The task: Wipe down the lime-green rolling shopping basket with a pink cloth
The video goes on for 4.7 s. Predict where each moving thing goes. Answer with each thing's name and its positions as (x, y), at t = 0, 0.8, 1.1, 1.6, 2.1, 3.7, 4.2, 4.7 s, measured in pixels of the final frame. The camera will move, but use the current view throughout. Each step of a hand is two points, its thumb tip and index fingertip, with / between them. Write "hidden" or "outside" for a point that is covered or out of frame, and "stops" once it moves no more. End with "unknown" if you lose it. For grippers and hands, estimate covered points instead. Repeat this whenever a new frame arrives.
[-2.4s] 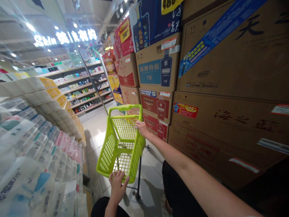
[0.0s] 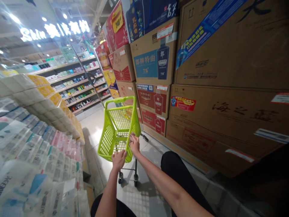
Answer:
lime-green rolling shopping basket: (120, 131) (119, 132) (118, 134) (117, 137) (115, 137) (121, 133) (119, 135) (112, 140)
pink cloth: (132, 137) (131, 149) (132, 138) (140, 142) (142, 138) (152, 139) (152, 138) (147, 145)
left hand: (126, 151)/(127, 154) (127, 155)/(126, 157) (127, 157)/(127, 156) (128, 156)/(129, 160) (121, 157)/(121, 149) (143, 150)/(143, 151) (143, 153)/(138, 159) (141, 150)/(137, 158)
right hand: (132, 141)/(130, 134) (135, 158)/(127, 153) (136, 140)/(130, 140) (139, 145)/(135, 146) (142, 141)/(138, 143) (150, 147)/(150, 138) (150, 144)/(149, 135) (147, 145)/(145, 142)

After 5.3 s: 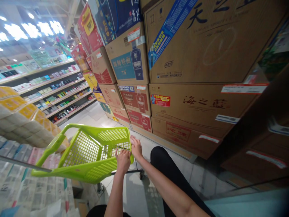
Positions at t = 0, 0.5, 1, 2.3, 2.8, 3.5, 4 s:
lime-green rolling shopping basket: (94, 153) (93, 159) (94, 157) (96, 159) (96, 159) (99, 155) (102, 155)
pink cloth: (133, 139) (135, 150) hidden (137, 148) (134, 143) (133, 140) (130, 142)
left hand: (129, 153)/(131, 157) (127, 155)/(132, 155) (132, 156)/(131, 151) (124, 150)/(123, 154) (118, 154)/(120, 152) (109, 156)/(108, 159) (103, 157)/(102, 163)
right hand: (135, 148)/(131, 140) (136, 156)/(132, 148) unknown

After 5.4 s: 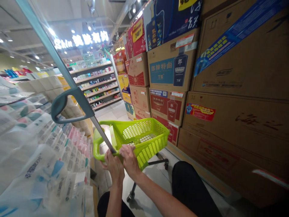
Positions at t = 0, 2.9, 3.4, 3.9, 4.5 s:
pink cloth: (128, 148) (154, 142) (163, 138) (172, 134) (158, 135)
left hand: (113, 157)/(109, 149) (139, 146)/(136, 143) (139, 148)/(136, 145) (139, 149)/(137, 146) (111, 151)/(107, 149)
right hand: (126, 152)/(121, 149) (153, 147)/(151, 142) unknown

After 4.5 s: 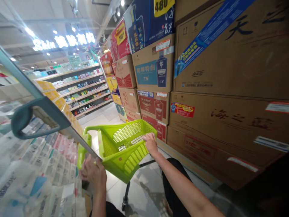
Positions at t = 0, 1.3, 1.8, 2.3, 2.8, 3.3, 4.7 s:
lime-green rolling shopping basket: (122, 148) (124, 141) stops
pink cloth: (147, 137) (119, 151) (120, 151) (126, 160) (128, 162) (127, 152) hidden
left hand: (99, 159)/(95, 157) (105, 159)/(105, 157) (102, 159)/(106, 163) (107, 159)/(110, 162) (111, 158)/(114, 161) (114, 159)/(117, 157) (116, 159)/(118, 157)
right hand: (143, 140)/(139, 141) (118, 155)/(113, 153) (120, 161)/(117, 149) (124, 166)/(123, 158) (125, 167)/(122, 163) (127, 160)/(125, 155) unknown

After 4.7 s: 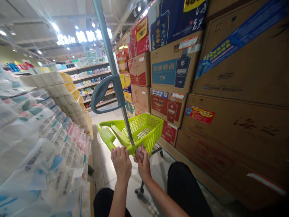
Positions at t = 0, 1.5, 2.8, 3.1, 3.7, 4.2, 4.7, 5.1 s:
lime-green rolling shopping basket: (135, 133) (135, 133) (134, 131) (135, 130) (129, 132) (120, 135) (117, 138) (117, 139)
pink cloth: hidden (141, 150) hidden (143, 149) (149, 149) (140, 137) (138, 138) (136, 145)
left hand: (126, 151)/(128, 149) (126, 154)/(126, 148) (130, 153)/(128, 149) (131, 152)/(130, 148) (130, 151)/(131, 146) (127, 152)/(130, 152) (133, 155)/(135, 150) (135, 158)/(132, 148)

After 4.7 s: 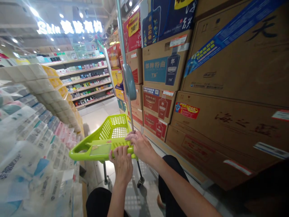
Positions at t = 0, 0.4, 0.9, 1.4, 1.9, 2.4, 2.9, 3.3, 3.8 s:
lime-green rolling shopping basket: (110, 137) (110, 139) (111, 138) (114, 137) (117, 137) stops
pink cloth: (131, 136) (129, 144) (131, 144) (142, 135) (151, 133) (138, 140) (134, 136) (133, 129) (120, 148)
left hand: (127, 154)/(128, 149) (129, 156)/(126, 147) (102, 149)/(99, 145) (113, 148)/(108, 144) (117, 146)/(114, 145) (120, 144)/(117, 143) (118, 151)/(116, 146) (122, 155)/(117, 144) (111, 161)/(111, 151)
right hand: (135, 143)/(127, 143) (134, 145)/(128, 144) (130, 149)/(126, 146) (139, 142)/(137, 136) (149, 143)/(146, 131) (143, 146)/(140, 134) (137, 141)/(130, 134) (132, 132)/(131, 132) (124, 143)/(125, 142)

